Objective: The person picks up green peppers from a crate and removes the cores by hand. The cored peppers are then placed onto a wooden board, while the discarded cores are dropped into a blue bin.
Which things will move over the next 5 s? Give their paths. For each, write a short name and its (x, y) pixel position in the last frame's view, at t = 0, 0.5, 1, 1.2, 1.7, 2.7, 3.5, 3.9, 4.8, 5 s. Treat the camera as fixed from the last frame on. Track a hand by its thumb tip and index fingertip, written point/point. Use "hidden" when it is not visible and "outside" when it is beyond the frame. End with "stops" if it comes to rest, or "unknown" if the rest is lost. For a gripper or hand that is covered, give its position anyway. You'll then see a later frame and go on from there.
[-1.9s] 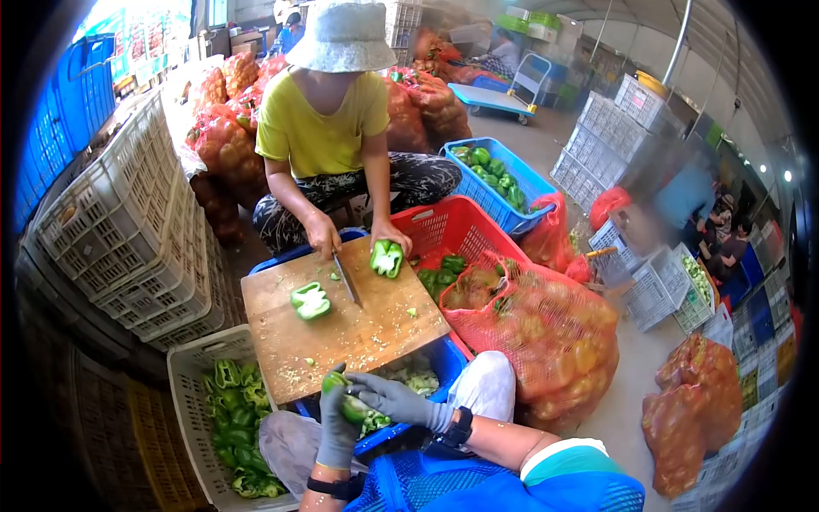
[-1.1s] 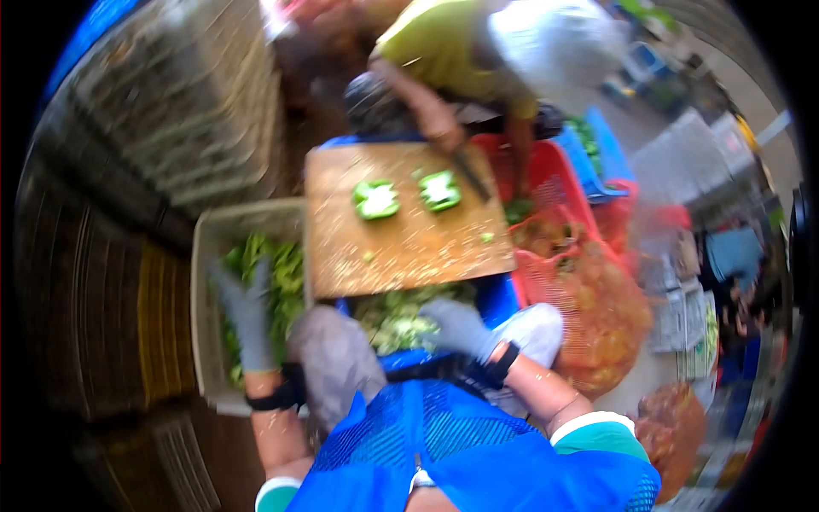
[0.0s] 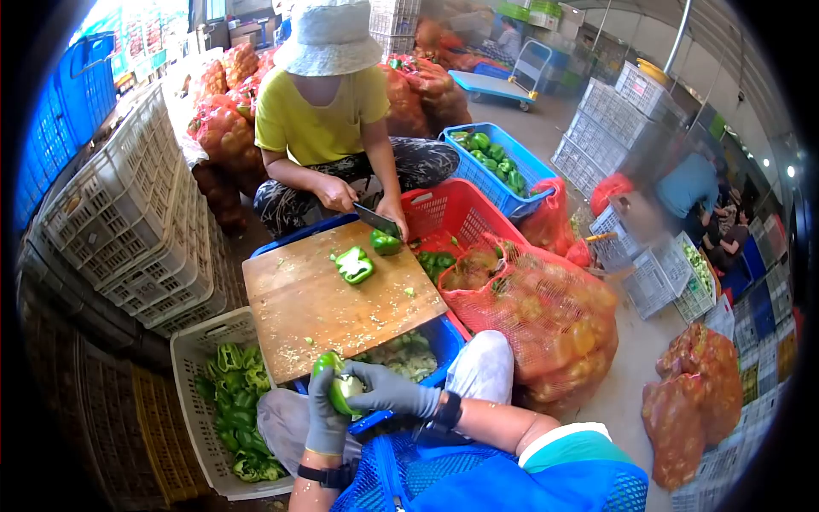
green pepper half: (333, 381) (253, 374) hidden hidden hidden hidden hidden hidden hidden hidden
green pepper half: (353, 265) (353, 265) (353, 265) (330, 281) (315, 349) hidden hidden hidden hidden hidden
green pepper half: hidden hidden (294, 263) (294, 263) (294, 263) (314, 272) (245, 363) hidden hidden hidden
green pepper half: hidden hidden (330, 248) (330, 248) (330, 248) (330, 248) (330, 248) (308, 295) (197, 372) hidden
white pepper core: (351, 385) (379, 354) (384, 396) stops
left hand: (328, 372)/(334, 356) (225, 362)/(240, 353) (275, 338)/(284, 332) (265, 335)/(277, 331) (293, 333)/(313, 342) (293, 347)/(282, 338) (247, 356)/(227, 357) (300, 356)/(274, 338) (218, 367)/(196, 362) (247, 370)/(220, 356)
right hand: (347, 402)/(337, 381) (382, 354)/(369, 343) (346, 326)/(345, 315) (326, 300)/(327, 287) (317, 361)/(313, 337) (308, 296)/(309, 289) (345, 373)/(357, 366) (325, 305)/(318, 294) (330, 358)/(330, 338) (354, 305)/(351, 298)

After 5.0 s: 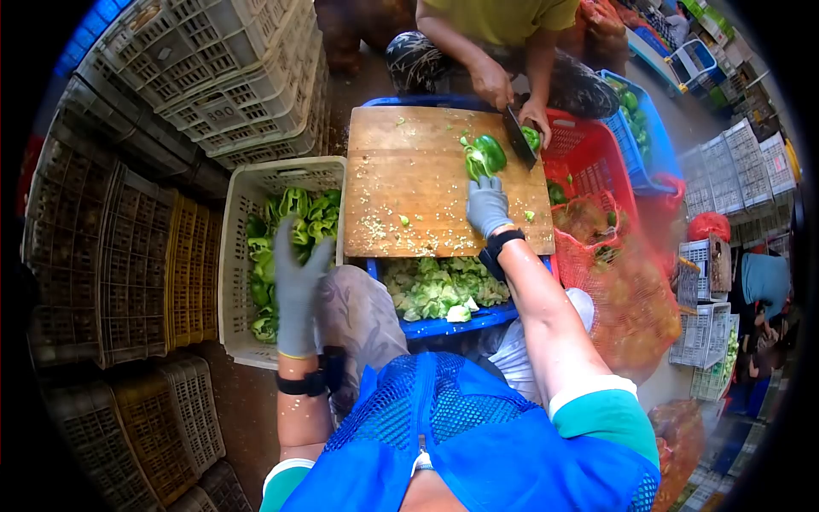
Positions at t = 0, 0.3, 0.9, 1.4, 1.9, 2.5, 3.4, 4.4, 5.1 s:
green pepper half: (476, 163) (455, 261) (423, 279) (240, 246) hidden hidden hidden hidden hidden
green pepper half: (491, 151) (491, 151) (491, 151) (491, 151) (491, 151) (491, 151) (464, 241) hidden hidden
green pepper half: hidden hidden hidden (459, 165) (447, 190) (420, 265) hidden hidden hidden
left hand: (329, 242)/(299, 214) (466, 294)/(454, 226) (408, 248)/(415, 251) (256, 241)/(247, 230) (394, 239)/(392, 226) (417, 236)/(413, 236) (453, 276)/(454, 248) (475, 355)/(477, 325) (486, 328)/(495, 307)
right hand: (469, 201)/(468, 192) (459, 244)/(454, 232) (436, 307)/(439, 289) (443, 303)/(446, 283) (442, 211)/(445, 192) (428, 299)/(436, 284) (476, 249)/(458, 233) (560, 359)/(570, 337) (613, 345)/(624, 328)

